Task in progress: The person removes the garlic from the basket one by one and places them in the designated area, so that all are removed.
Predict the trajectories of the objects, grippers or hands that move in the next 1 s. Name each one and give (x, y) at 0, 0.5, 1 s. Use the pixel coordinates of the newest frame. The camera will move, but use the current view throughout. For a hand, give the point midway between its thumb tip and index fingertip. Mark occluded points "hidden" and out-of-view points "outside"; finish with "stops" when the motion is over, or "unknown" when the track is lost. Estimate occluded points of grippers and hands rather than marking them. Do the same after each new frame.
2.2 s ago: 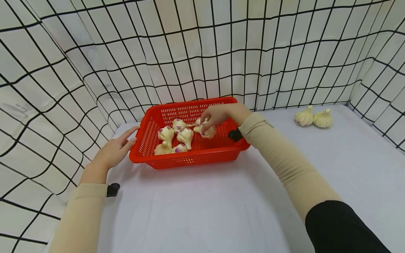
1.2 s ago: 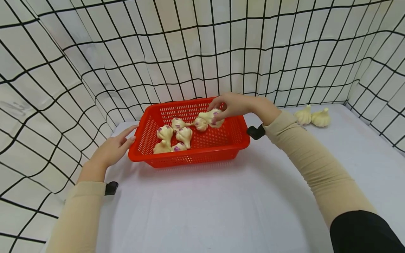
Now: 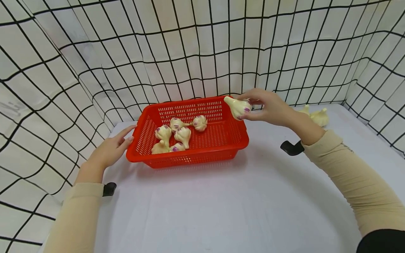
white garlic bulb with purple marks: (240, 108) (262, 106) (285, 106)
right hand: (228, 110) (250, 108) (274, 108)

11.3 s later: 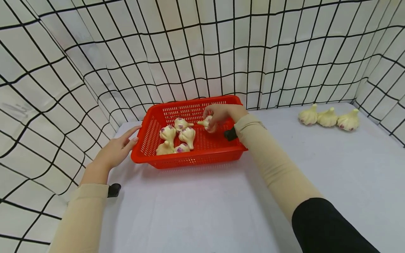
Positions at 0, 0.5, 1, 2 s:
white garlic bulb with purple marks: hidden hidden (209, 117) (231, 109)

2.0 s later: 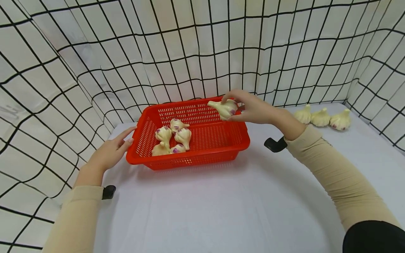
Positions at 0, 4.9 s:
white garlic bulb with purple marks: (227, 109) (311, 129)
right hand: (214, 112) (304, 110)

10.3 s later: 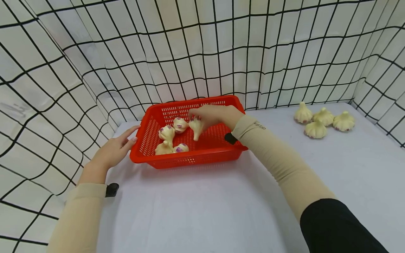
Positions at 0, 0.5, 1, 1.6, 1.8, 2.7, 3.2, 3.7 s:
white garlic bulb with purple marks: (197, 126) (203, 120) (207, 113) (218, 111) (224, 110) (260, 113) (285, 118) (318, 120)
right hand: (181, 130) (191, 120) (195, 114) (208, 112) (214, 112) (250, 114) (274, 119) (306, 120)

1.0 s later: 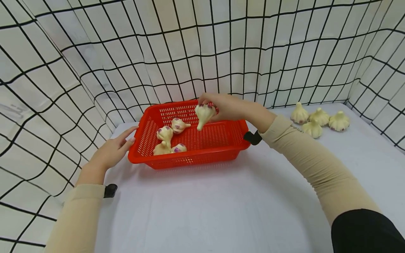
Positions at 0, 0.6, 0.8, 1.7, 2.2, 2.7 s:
white garlic bulb with purple marks: (204, 113) (215, 111) (222, 111) (257, 114) (281, 119) (314, 120)
right hand: (193, 115) (205, 113) (212, 113) (247, 115) (271, 119) (302, 120)

